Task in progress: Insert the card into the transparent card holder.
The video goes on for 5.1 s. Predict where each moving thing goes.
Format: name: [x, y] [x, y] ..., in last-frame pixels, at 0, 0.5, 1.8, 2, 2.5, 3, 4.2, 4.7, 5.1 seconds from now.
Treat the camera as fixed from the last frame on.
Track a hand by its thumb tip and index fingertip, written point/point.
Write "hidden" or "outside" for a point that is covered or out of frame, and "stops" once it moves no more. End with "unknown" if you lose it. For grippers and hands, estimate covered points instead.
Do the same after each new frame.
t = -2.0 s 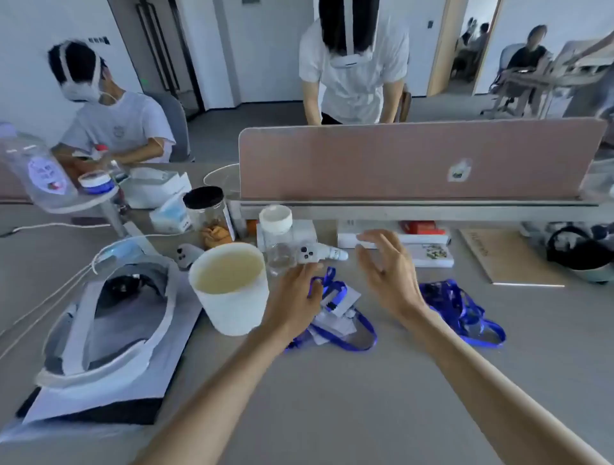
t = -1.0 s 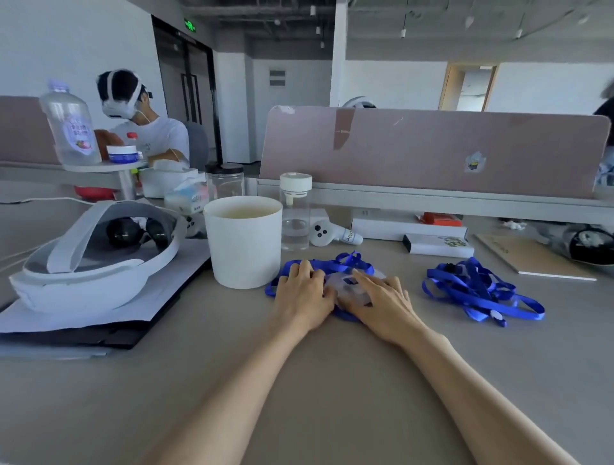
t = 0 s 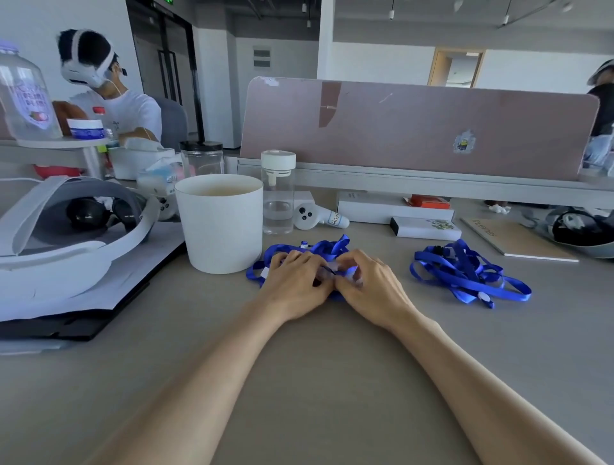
clear card holder with white card: [341, 261] [350, 248] [380, 291] [356, 299] [340, 296] [307, 290] hidden hidden hidden
blue lanyard: [331, 264] [328, 245] [311, 226] [281, 229] [318, 273] [344, 295] [334, 312] [334, 314] [332, 325]
left hand: [327, 274]/[327, 269] [338, 279]/[322, 239] [272, 218]/[277, 217] [245, 212]/[252, 200] [313, 266]/[336, 231] [303, 243]/[329, 234] [338, 253]/[332, 251] [341, 258]/[333, 258] [337, 247]/[333, 255]
right hand: [335, 273]/[335, 263] [362, 238]/[360, 252] [374, 243]/[375, 249] [372, 245]/[363, 253] [365, 237]/[358, 239] [366, 248]/[359, 252] [343, 260]/[344, 255] [351, 260]/[359, 255] [353, 256]/[361, 257]

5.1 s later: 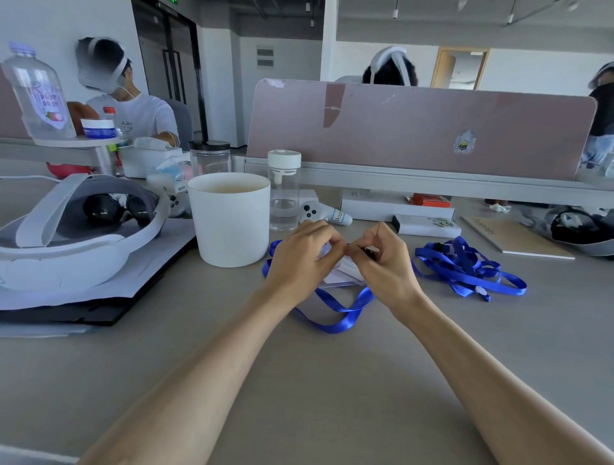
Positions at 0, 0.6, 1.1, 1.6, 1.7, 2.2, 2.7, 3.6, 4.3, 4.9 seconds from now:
clear card holder with white card: hidden [329, 237] [326, 232] [320, 211] [328, 216] [337, 258] [329, 255] stops
blue lanyard: [336, 314] [335, 313] [333, 312] [317, 297] [318, 299] [322, 304] [334, 292] [241, 137] hidden hidden
left hand: [341, 241]/[337, 250] [335, 235]/[334, 214] [321, 225]/[321, 215] [306, 208]/[311, 204] [318, 220]/[324, 219] [342, 267]/[329, 270] [326, 295]/[323, 288] [207, 106]/[218, 95] [253, 165]/[270, 168] [438, 291]/[444, 276]
right hand: [356, 250]/[363, 251] [358, 246]/[362, 251] [356, 261]/[350, 254] [348, 296]/[330, 288] [340, 305]/[326, 295] [348, 284]/[341, 285] [348, 261]/[346, 261] [254, 136]/[261, 156] [308, 181]/[294, 180] [486, 288]/[481, 283]

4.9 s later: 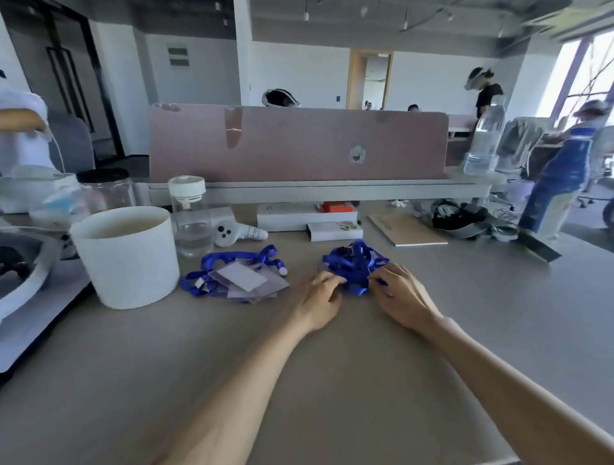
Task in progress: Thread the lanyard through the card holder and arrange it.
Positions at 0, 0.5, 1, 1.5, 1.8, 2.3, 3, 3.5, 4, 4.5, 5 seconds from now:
blue lanyard with white clasp: hidden hidden hidden [376, 287] [371, 288] [377, 280] [357, 258] [347, 279] [354, 256] [330, 253] [241, 308]
bunch of blue lanyards: [355, 265] [361, 266] [359, 273] [352, 270] [352, 270] [352, 270] [329, 277] [335, 283] [335, 289] stops
left hand: [337, 294]/[343, 279] [343, 283]/[342, 277] [354, 309]/[368, 299] [336, 292]/[324, 276] [355, 293]/[363, 287] [381, 295]/[374, 276] [299, 255]/[305, 259] [334, 257]/[352, 251] [313, 262]/[326, 263] [298, 255]/[313, 260] [210, 281]/[221, 294]
right hand: [374, 285]/[371, 281] [384, 288]/[379, 284] [384, 293]/[386, 291] [389, 283]/[386, 288] [377, 298]/[379, 298] [386, 274]/[384, 283] [421, 261]/[411, 265] [351, 297]/[350, 266] [403, 261]/[397, 266] [365, 279]/[371, 293] [260, 289]/[277, 306]

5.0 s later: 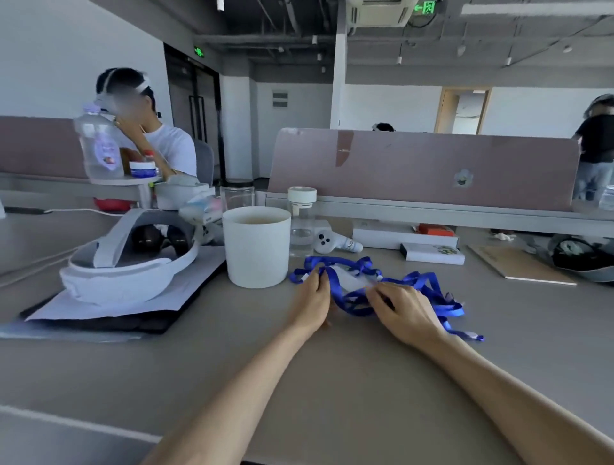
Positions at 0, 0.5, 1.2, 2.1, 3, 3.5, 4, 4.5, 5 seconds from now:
clear card holder with white card: [347, 279] [347, 279] [347, 279] [372, 289] [404, 254] stops
blue lanyard with white clasp: [350, 302] [361, 317] [376, 321] [373, 326] [378, 333] [382, 339] [379, 342] stops
left hand: [326, 273]/[335, 286] [342, 267]/[353, 280] [347, 272]/[357, 281] [338, 294]/[364, 284] [360, 280]/[361, 281] [371, 289]/[372, 292] stops
right hand: [369, 288]/[383, 308] [379, 298]/[377, 285] [385, 294]/[377, 292] [364, 307]/[380, 296] [405, 266]/[412, 261] [402, 266]/[411, 261] [398, 267]/[409, 264] [394, 270]/[407, 268] [379, 285]/[382, 277]

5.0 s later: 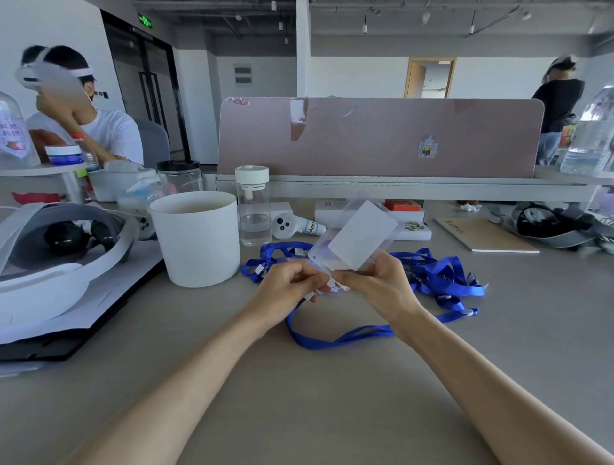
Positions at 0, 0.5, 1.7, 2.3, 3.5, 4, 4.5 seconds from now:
clear card holder with white card: [360, 237] [362, 239] [360, 242] [557, 263] [580, 299] [552, 275] [558, 272]
blue lanyard with white clasp: [341, 339] [344, 339] [351, 342] [528, 376] outside outside outside
left hand: [323, 277]/[327, 280] [323, 276]/[332, 279] [330, 286]/[330, 289] [489, 295]/[498, 297] [599, 293]/[583, 281] outside outside
right hand: [335, 274]/[338, 265] [334, 278]/[333, 276] [340, 282]/[346, 272] [575, 315]/[569, 306] outside outside outside

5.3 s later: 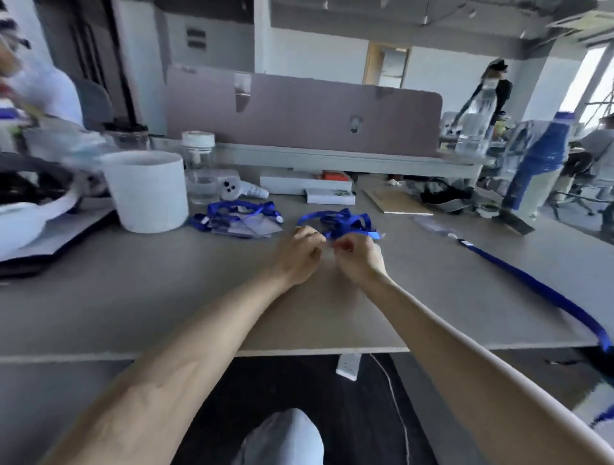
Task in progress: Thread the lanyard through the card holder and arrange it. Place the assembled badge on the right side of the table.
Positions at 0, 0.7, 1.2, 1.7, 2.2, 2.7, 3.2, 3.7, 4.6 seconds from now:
clear card holder with white and blue card: hidden [243, 215] [243, 215] [250, 224] [250, 223] [255, 210] [253, 210] [272, 210] [274, 208]
left hand: [316, 247]/[320, 246] [231, 219]/[235, 202] [215, 201]/[221, 202] [210, 207]/[218, 186] [238, 224]/[244, 225] [231, 221]/[230, 208] [233, 229]/[252, 211] [212, 192]/[217, 190] [237, 218]/[240, 215]
right hand: [339, 247]/[332, 251] [252, 239]/[261, 229] [247, 242]/[257, 229] [256, 239]/[263, 229] [261, 239]/[263, 231] [269, 221]/[262, 214] [270, 211]/[267, 210] [293, 207]/[288, 206] [297, 202]/[294, 204]

